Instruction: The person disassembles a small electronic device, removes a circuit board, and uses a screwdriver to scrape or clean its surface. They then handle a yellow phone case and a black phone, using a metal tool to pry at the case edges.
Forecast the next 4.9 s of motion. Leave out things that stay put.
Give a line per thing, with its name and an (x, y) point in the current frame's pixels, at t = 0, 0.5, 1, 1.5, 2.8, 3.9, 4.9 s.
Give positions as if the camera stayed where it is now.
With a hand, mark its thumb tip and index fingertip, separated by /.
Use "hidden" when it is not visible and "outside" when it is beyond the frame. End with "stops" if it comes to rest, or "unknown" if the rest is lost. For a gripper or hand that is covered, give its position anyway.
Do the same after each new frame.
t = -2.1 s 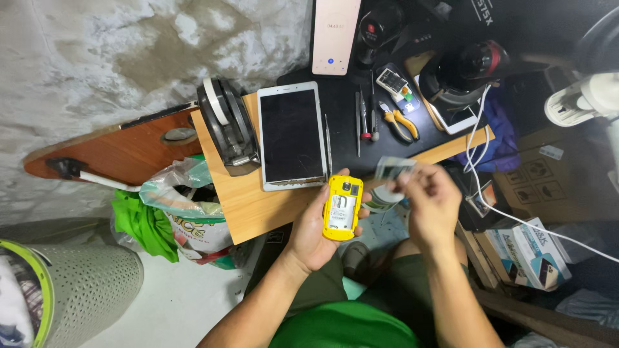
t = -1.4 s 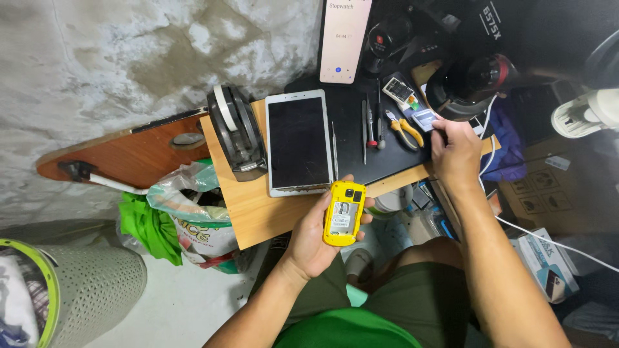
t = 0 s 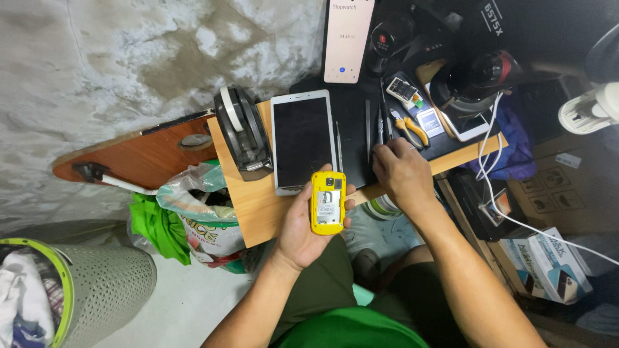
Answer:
yellow and black phone: (328, 203) (329, 213) (341, 223) (342, 224) (342, 226) (342, 233) (342, 232)
red-capped precision screwdriver: (380, 130) (416, 206) (397, 223) (405, 224) (374, 211) (384, 219) (383, 219)
left hand: (308, 183)/(331, 167) (314, 190)/(349, 185) (330, 201)/(361, 198) (324, 201)/(345, 180) (332, 203)/(350, 189) (329, 201)/(356, 195) (330, 202)/(355, 196)
right hand: (374, 159)/(375, 149) (435, 219)/(434, 212) (397, 228)/(400, 217) (396, 224)/(415, 215) (373, 225)/(376, 207) (379, 230)/(383, 210) (375, 228)/(377, 209)

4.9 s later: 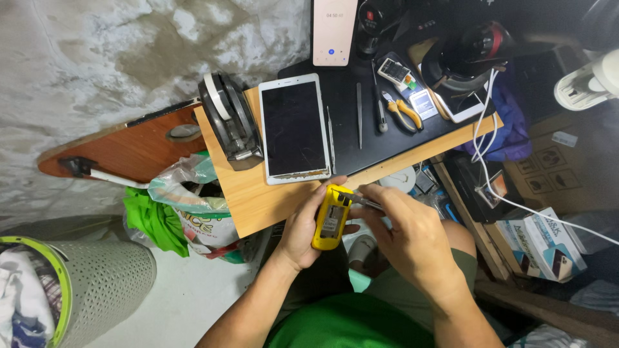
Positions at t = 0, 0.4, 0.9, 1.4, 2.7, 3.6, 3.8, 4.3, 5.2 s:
yellow and black phone: (332, 217) (331, 219) (329, 218) (327, 216) (326, 219) (317, 209) stops
red-capped precision screwdriver: (368, 202) (362, 202) (355, 200) (374, 203) (359, 198) (362, 194) (356, 192) (358, 193) (362, 192)
left hand: (318, 188)/(344, 180) (317, 190)/(341, 183) (315, 190)/(339, 181) (311, 187)/(336, 177) (311, 190)/(344, 188) (301, 179)/(335, 177) stops

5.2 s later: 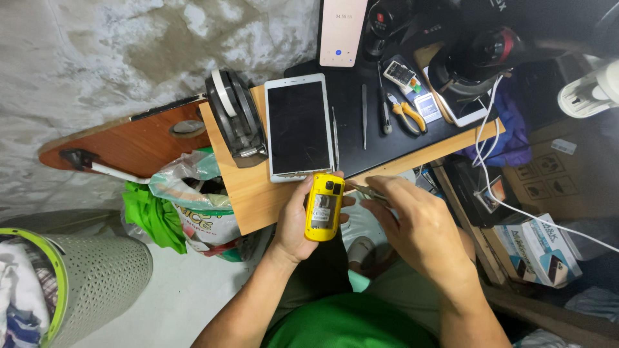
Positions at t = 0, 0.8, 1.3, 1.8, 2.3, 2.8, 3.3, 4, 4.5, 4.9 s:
yellow and black phone: (324, 207) (328, 196) (333, 191) (332, 191) (330, 187) (330, 189) (329, 188) (329, 188) (318, 185) (319, 186)
red-capped precision screwdriver: (371, 193) (347, 225) (342, 227) (361, 224) (347, 221) (353, 220) (353, 222) (343, 223) (365, 223) (356, 220)
left hand: (309, 177)/(342, 176) (306, 165)/(338, 154) (312, 159)/(344, 150) (292, 160)/(344, 153) (289, 158)/(340, 150) (288, 159)/(340, 151) (287, 158)/(338, 149) (298, 157)/(337, 148) (293, 157)/(324, 143) (296, 158)/(327, 144)
right hand: (369, 203)/(370, 184) (356, 237)/(360, 227) (350, 242)/(355, 232) (351, 231)/(364, 221) (354, 238)/(358, 225) (351, 237)/(350, 207) (347, 234)/(346, 211) (349, 236)/(346, 214) (369, 234)/(374, 224) (362, 235)/(368, 224)

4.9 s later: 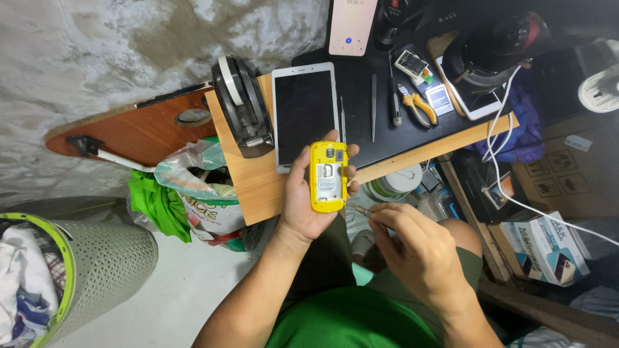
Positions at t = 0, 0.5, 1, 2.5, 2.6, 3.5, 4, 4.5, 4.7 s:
yellow and black phone: (328, 177) (327, 176) (327, 178) (324, 174) (323, 175) (318, 172) (313, 173) stops
red-capped precision screwdriver: (366, 212) (368, 208) (361, 208) (368, 204) (363, 204) (396, 200) (367, 112) (349, 108) (345, 106)
left hand: (305, 149)/(336, 135) (305, 150)/(333, 134) (305, 151)/(335, 136) (301, 149)/(329, 133) (301, 147)/(329, 132) (295, 146)/(322, 132) (287, 148)/(312, 132) stops
right hand: (371, 226)/(377, 216) (369, 216)/(383, 209) (370, 218)/(373, 210) (365, 218)/(368, 198) (368, 219)/(366, 198) (392, 207)/(392, 191) (372, 139)/(370, 120) (348, 134)/(345, 115) (351, 137)/(346, 114)

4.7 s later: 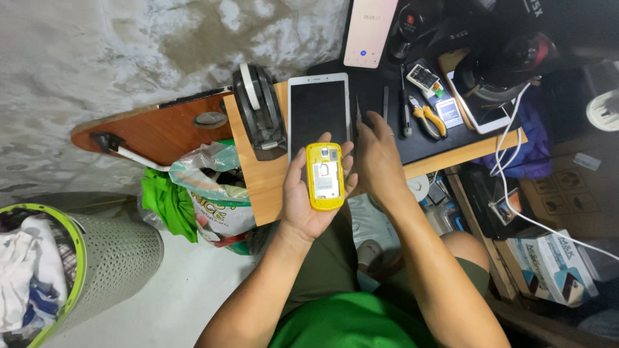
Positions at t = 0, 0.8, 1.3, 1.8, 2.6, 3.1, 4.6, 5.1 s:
yellow and black phone: (325, 176) (353, 167) (376, 133) (378, 138) (385, 140) (385, 131) (377, 117) (319, 139)
red-capped precision screwdriver: (359, 116) (360, 131) stops
left hand: (300, 150)/(327, 136) (336, 160)/(343, 129) (370, 128)/(364, 101) (371, 141)/(361, 108) (369, 143)/(367, 121) (358, 122)/(369, 118) (365, 123)/(358, 81) (308, 142)/(298, 112)
right hand: (363, 146)/(359, 123) (356, 198)/(355, 166) (392, 148)/(385, 130) (387, 152)/(392, 138) (375, 167)/(391, 125) (376, 158)/(392, 116) (371, 142)/(388, 98) (359, 181)/(364, 163)

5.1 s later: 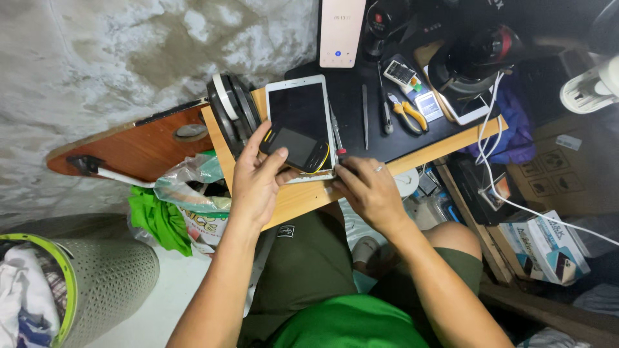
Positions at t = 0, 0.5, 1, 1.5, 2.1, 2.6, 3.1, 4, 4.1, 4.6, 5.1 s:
yellow and black phone: (295, 148) (293, 162) (295, 164) (313, 172) (339, 199) (342, 200) (343, 203) (349, 212) stops
long metal pry tool: (335, 160) (334, 164) (360, 180) (386, 195) (428, 240) (419, 268) (420, 281) (425, 269) (425, 271) (421, 245) (414, 252)
left hand: (283, 152)/(272, 123) (281, 168)/(270, 141) (289, 171)/(269, 142) (305, 172)/(291, 168) (337, 200)/(333, 174) (351, 201)/(327, 165) (358, 203)/(325, 167) (362, 214)/(337, 176) (362, 212)/(338, 175) (359, 208)/(339, 173) (372, 248)/(340, 174)
right hand: (339, 186)/(341, 168) (344, 197)/(344, 187) (406, 164)/(412, 160) (387, 181)/(375, 159) (389, 230)/(388, 218) (382, 250)/(380, 239) (385, 251)/(388, 241) (384, 249)/(384, 241) (383, 246)/(384, 239) (384, 246)/(383, 235) (385, 249)/(384, 242)

